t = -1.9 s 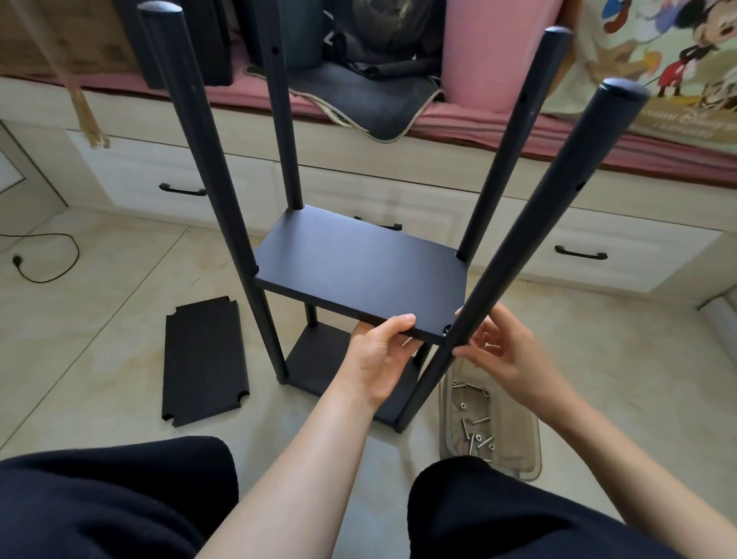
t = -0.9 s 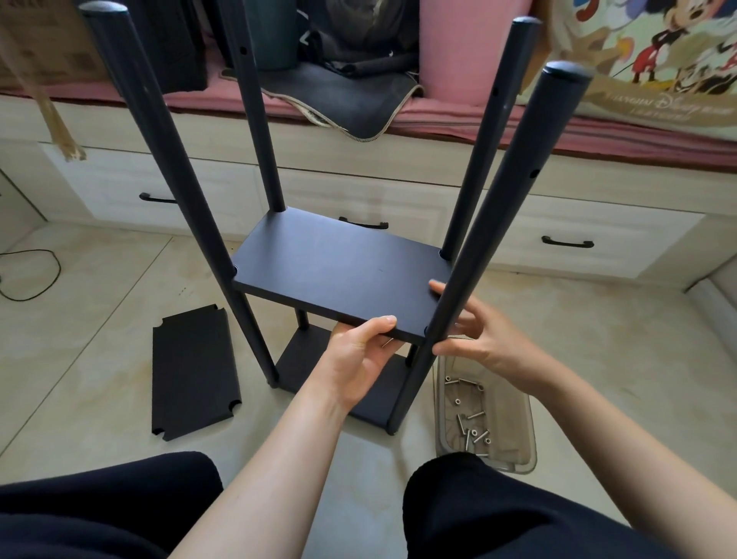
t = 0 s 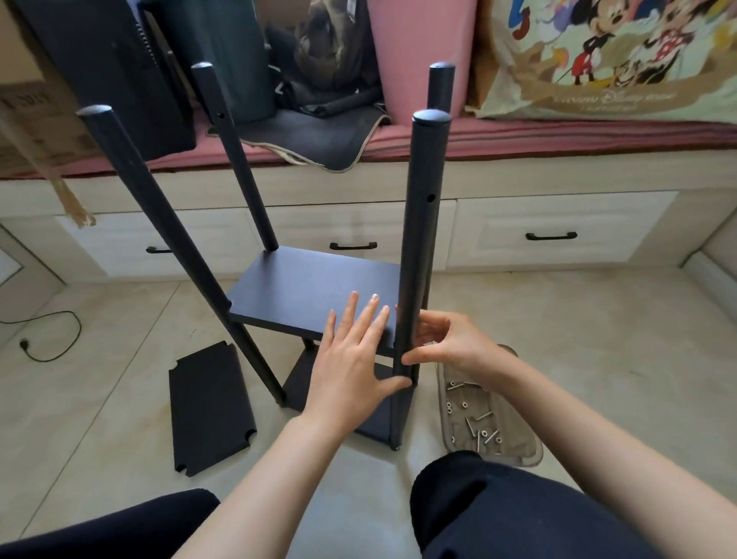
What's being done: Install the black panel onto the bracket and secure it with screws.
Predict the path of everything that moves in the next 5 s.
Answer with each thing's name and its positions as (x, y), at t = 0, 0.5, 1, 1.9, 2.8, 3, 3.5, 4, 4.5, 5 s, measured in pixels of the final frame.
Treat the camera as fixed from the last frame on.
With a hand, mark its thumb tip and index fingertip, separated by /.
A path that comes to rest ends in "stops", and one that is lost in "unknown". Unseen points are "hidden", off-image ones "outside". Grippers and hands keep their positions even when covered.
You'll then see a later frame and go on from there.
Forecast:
black four-post rack frame: (405, 334) (406, 328) (403, 325) (403, 326) (402, 331) (401, 331) (404, 330) (409, 326) (409, 326) (360, 310)
black notched shelf panel: (320, 293) (328, 292) (327, 291) (330, 292) (346, 294) (347, 294) (339, 295) (329, 294) (325, 294) (284, 296)
left hand: (412, 372)/(388, 299) (415, 356)/(415, 314) (413, 357)/(409, 311) (413, 354)/(404, 320) (416, 352)/(409, 314) (415, 352)/(409, 314) (419, 352)/(411, 320) (417, 352)/(415, 306) (418, 355)/(415, 314) (375, 329)/(380, 292)
right hand: (401, 362)/(388, 317) (416, 332)/(409, 290) (402, 307)/(393, 303) (458, 365)/(450, 363) (457, 436)/(455, 429) (458, 436)/(453, 428) (457, 338)/(454, 353) (417, 273)/(405, 287) (414, 287)/(416, 303) (366, 257)/(374, 282)

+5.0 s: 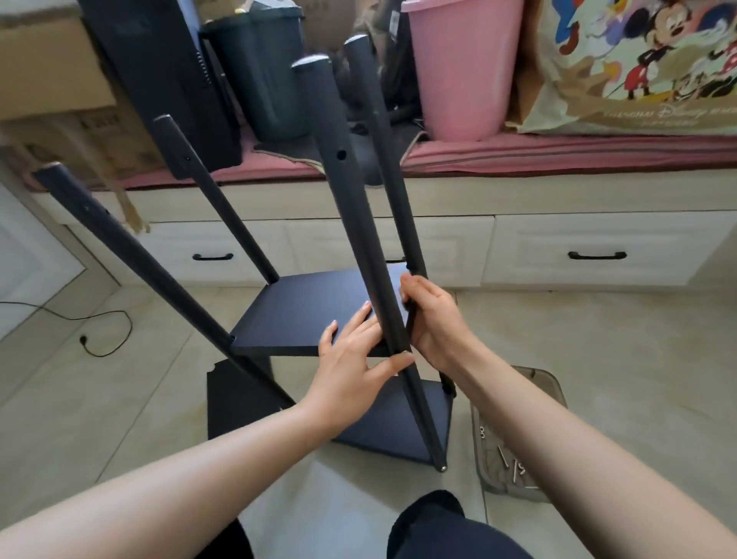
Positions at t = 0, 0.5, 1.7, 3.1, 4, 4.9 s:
black four-post rack frame: (394, 328) (285, 307) (221, 382) (215, 417) (226, 427) (223, 415)
black notched shelf panel: (320, 311) (218, 304) (202, 360) (193, 377) (198, 402) (197, 385)
left hand: (409, 349)/(415, 312) (293, 312)/(284, 266) (204, 383)/(204, 358) (192, 429)/(183, 378) (201, 437)/(200, 388) (206, 425)/(216, 351)
right hand: (401, 275)/(409, 301) (281, 242)/(288, 265) (183, 336)/(192, 349) (217, 361)/(234, 374) (215, 317)/(230, 321) (215, 333)/(225, 336)

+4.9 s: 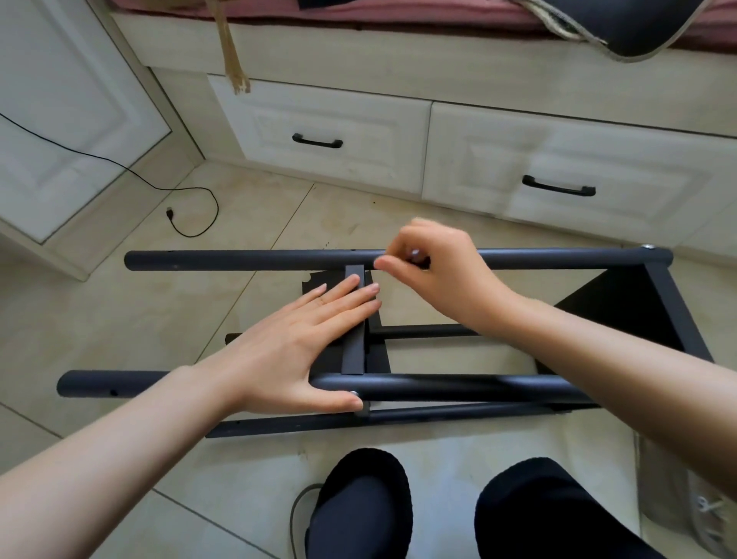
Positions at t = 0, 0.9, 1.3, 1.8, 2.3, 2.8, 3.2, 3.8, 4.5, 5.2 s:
black four-post rack frame: (391, 387) (387, 409) stops
black notched shelf panel: (355, 334) (354, 356) stops
small silver nut: (415, 254) (409, 366) (387, 366) hidden hidden hidden hidden hidden hidden hidden
left hand: (368, 396)/(380, 289) (366, 424)/(379, 320) stops
right hand: (378, 261)/(389, 267) (392, 362)/(385, 365) (392, 371)/(380, 370) (370, 369)/(370, 373) (361, 384)/(361, 392) (358, 381)/(363, 388) (358, 380)/(365, 389) (359, 378)/(359, 385) (358, 380)/(373, 388) (358, 378)/(365, 386)

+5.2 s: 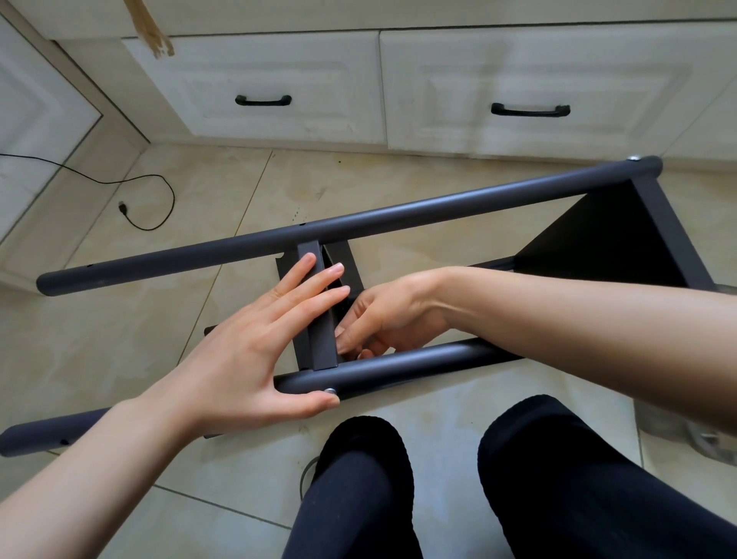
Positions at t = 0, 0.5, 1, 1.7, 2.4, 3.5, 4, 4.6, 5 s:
right hand: (335, 349)/(342, 357) (335, 351)/(339, 360) (334, 352)/(341, 363) (335, 349)/(340, 351) (334, 352)/(341, 361) (338, 356)/(359, 360) (337, 357)/(348, 365) (340, 357)/(358, 358) (340, 356)/(358, 357)

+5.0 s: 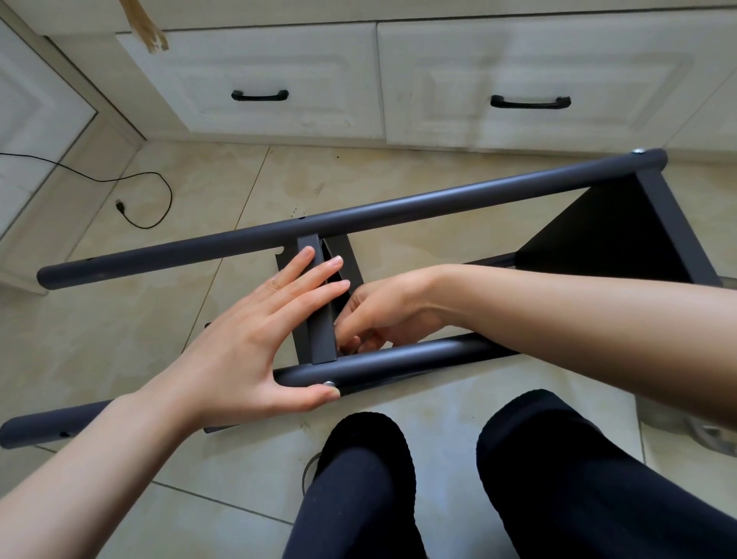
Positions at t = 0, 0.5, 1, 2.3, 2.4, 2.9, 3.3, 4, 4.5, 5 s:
black four-post rack frame: (364, 367) (364, 364) (364, 363) (369, 369) (371, 371) (370, 373) (361, 356) (357, 354) (396, 271) (496, 138)
black notched shelf panel: (321, 320) (321, 318) (321, 318) (321, 328) (321, 330) (322, 327) (319, 302) (321, 304) (362, 233) (469, 72)
left hand: (340, 388)/(345, 281) (339, 385)/(345, 278) (340, 383)/(345, 277) (344, 388)/(344, 281) (344, 389)/(344, 283) (341, 388)/(336, 286) (338, 374)/(312, 309) (283, 361)/(285, 357) (306, 268)/(301, 258) (435, 28)/(392, 18)
right hand: (341, 352)/(359, 353) (337, 349)/(352, 352) (335, 348)/(346, 351) (339, 349)/(350, 356) (340, 350)/(353, 357) (339, 339)/(353, 360) (376, 354)/(365, 345) (375, 350)/(361, 344) (430, 266)/(414, 275) (534, 175)/(503, 153)

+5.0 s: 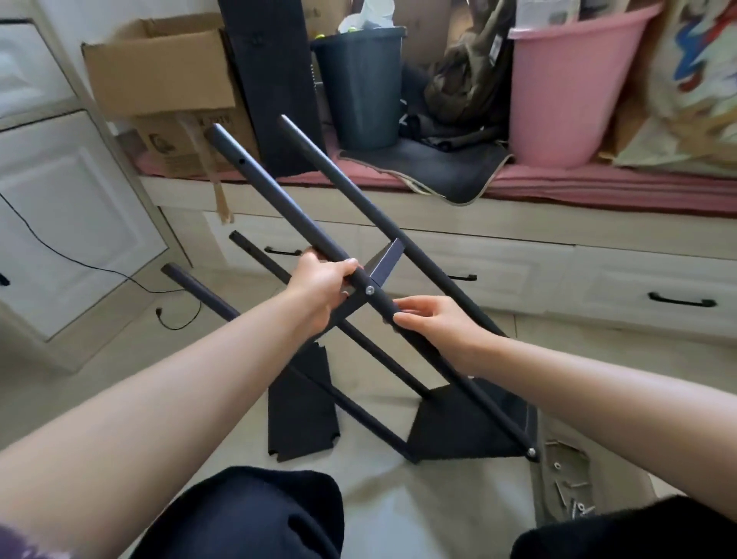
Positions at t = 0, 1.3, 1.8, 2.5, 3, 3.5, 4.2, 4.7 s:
black four-post rack frame: (380, 301) (427, 350) (404, 373) (413, 396) (468, 371) (496, 371) (492, 364) (483, 365)
black notched shelf panel: (368, 277) (429, 303) (412, 310) (420, 321) (419, 311) (435, 310) stops
left hand: (354, 263)/(342, 255) (391, 291)/(392, 264) (364, 323)/(363, 291) (365, 362)/(354, 356) (422, 389)/(437, 357) (450, 382)/(464, 328) (478, 393)/(459, 329) (490, 389)/(459, 343)
right hand: (394, 317)/(384, 307) (476, 357)/(479, 334) (447, 393)/(445, 379) (455, 346)/(460, 326) (464, 332)/(472, 317) (502, 334)/(515, 321) (491, 329)/(490, 302) (526, 340)/(522, 322)

